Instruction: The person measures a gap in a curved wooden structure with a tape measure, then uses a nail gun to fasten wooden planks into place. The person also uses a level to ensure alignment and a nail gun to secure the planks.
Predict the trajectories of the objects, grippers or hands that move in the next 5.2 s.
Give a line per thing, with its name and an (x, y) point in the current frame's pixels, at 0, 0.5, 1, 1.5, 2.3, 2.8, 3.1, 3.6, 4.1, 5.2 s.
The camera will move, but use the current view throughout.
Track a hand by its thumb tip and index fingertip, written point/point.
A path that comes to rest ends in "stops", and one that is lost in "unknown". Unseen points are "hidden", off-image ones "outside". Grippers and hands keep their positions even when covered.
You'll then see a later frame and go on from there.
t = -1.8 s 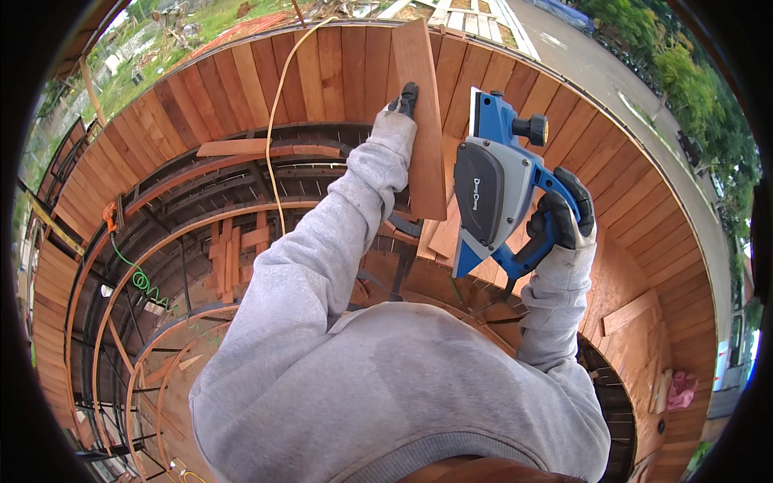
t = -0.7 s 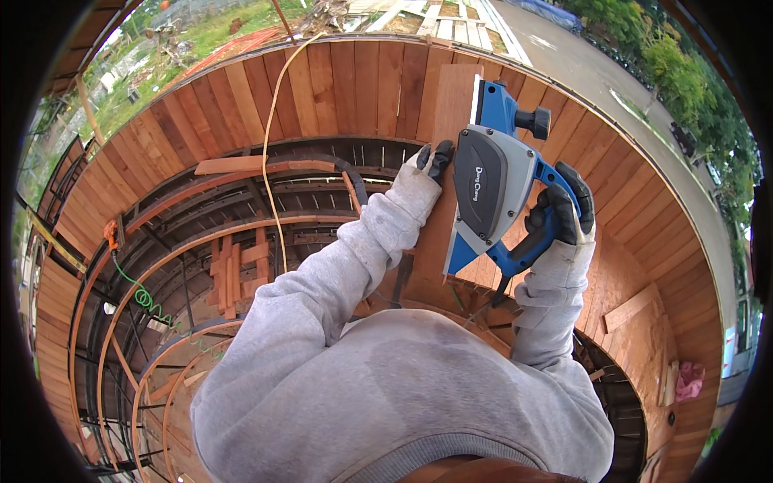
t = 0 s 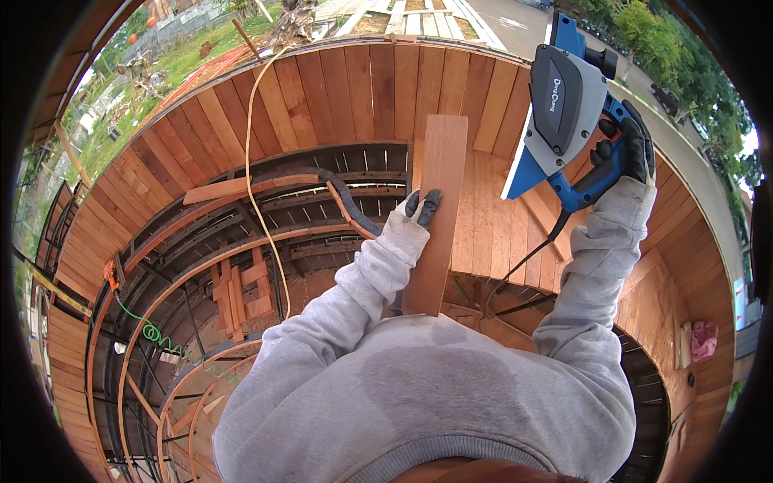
blue and grey electric planer: (570, 115) (584, 275) (590, 321) (587, 324) (547, 237) (549, 207) (573, 167) (570, 244) (559, 290) (565, 303)
reddish-brown wooden plank: (438, 211) (430, 213) (434, 175) (436, 177) (510, 114) (503, 153) (489, 206) (434, 159) (425, 150) (450, 164)
left hand: (435, 203)/(437, 196) (419, 185)/(419, 192) (426, 155)/(429, 162) (432, 152)/(433, 160) (483, 93)/(484, 85) (487, 144)/(488, 130) (470, 184)/(478, 178) (417, 124)/(413, 130) (414, 115)/(414, 126) (439, 151)/(438, 146)
right hand: (635, 133)/(630, 118) (613, 272)/(620, 260) (614, 322)/(622, 316) (611, 322)/(619, 317) (599, 253)/(600, 232) (610, 222)/(607, 203) (636, 187)/(630, 169) (612, 248)/(616, 235) (592, 286)/(598, 278) (592, 299)/(600, 293)

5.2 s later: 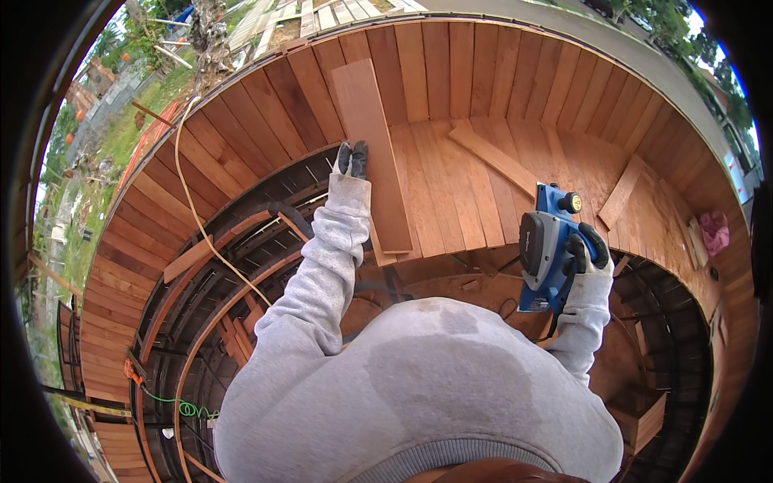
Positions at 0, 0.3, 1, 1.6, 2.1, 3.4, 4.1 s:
blue and grey electric planer: (550, 250) (545, 247) (539, 250) (549, 262) (550, 273) (466, 208) (517, 203)
reddish-brown wooden plank: (374, 157) (378, 159) (376, 174) (380, 182) hidden (471, 293) (471, 293)
reddish-brown wooden plank: (495, 159) (495, 159) (495, 159) (495, 159) (499, 155) (369, 107) (453, 168)
left hand: (360, 148)/(359, 142) (369, 160)/(367, 151) (361, 165)/(361, 160) (413, 161)/(409, 149) (464, 152)/(475, 137) (364, 83)/(374, 91) (420, 141)/(436, 140)
right hand: (576, 237)/(583, 226) (571, 233)/(579, 222) (564, 234)/(570, 222) (568, 250)/(579, 242) (563, 271)/(576, 267) (530, 204)/(526, 175) (585, 184)/(576, 153)

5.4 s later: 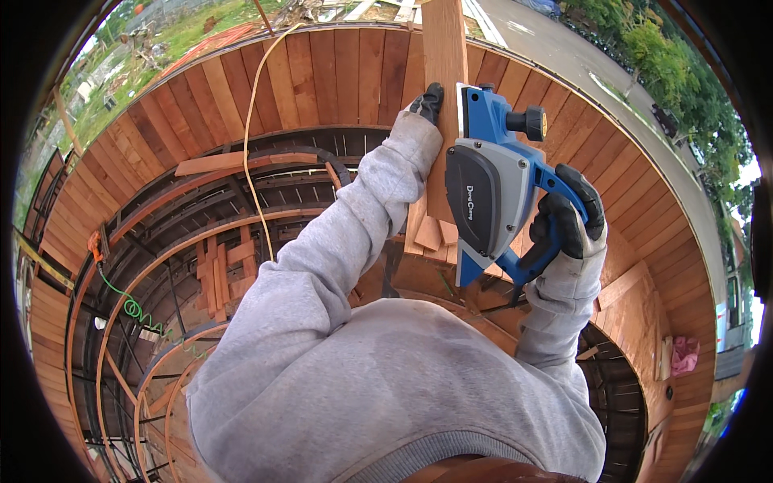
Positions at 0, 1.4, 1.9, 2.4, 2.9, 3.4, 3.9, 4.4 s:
blue and grey electric planer: (495, 191) (497, 213) (543, 163) (609, 147) (571, 241) (562, 265) (546, 243) (505, 202)
reddish-brown wooden plank: (446, 103) (448, 86) (483, 160) (456, 192) (451, 185) (395, 191) (403, 211) (369, 247)
left hand: (431, 86)/(443, 102) (432, 66)/(444, 85) (472, 145)/(480, 156) (443, 188)/(447, 186) (438, 159)/(437, 178) (377, 174)/(378, 181) (397, 203)/(387, 202) (369, 243)/(357, 243)
right hand: (557, 200)/(561, 173) (561, 224)/(562, 200) (610, 182)/(609, 163) (655, 167)/(656, 156) (600, 236)/(605, 226) (575, 249)/(578, 238) (560, 233)/(557, 218) (518, 189)/(511, 174)

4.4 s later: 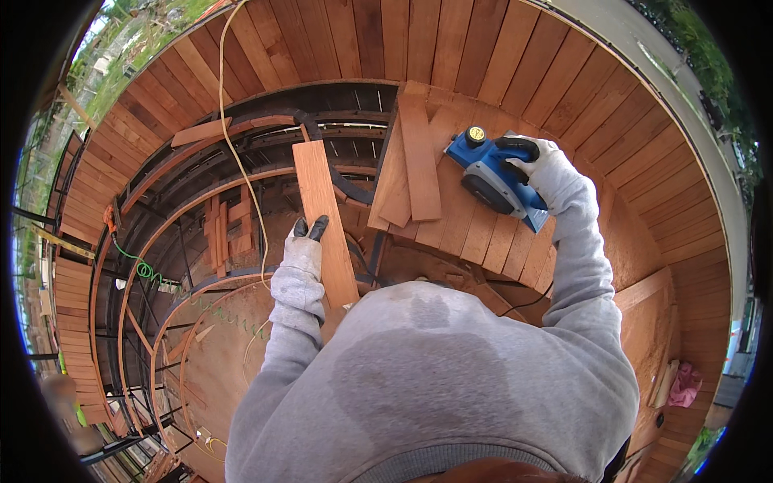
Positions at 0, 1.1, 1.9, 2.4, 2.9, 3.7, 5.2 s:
reddish-brown wooden plank: (419, 157) (419, 157) (431, 152) (370, 124) (197, 244) (177, 453) (111, 383)
reddish-brown wooden plank: (324, 223) (390, 182) (402, 173) (354, 176) (197, 292) (200, 455) (79, 293)
reddish-brown wooden plank: (413, 175) (413, 175) (445, 136) (378, 111) (180, 231) (177, 452) (111, 384)
left hand: (326, 218)/(319, 215) (387, 184)/(369, 174) (408, 168)/(393, 164) (361, 185)/(347, 178) (205, 295)/(199, 291) (189, 461)/(192, 453) (117, 374)/(120, 377)
right hand: (511, 164)/(505, 144) (447, 209)/(461, 191) (411, 190)/(416, 182) (384, 184)/(382, 175) (260, 258)/(250, 242) (175, 358)/(171, 346) (95, 318)/(88, 296)

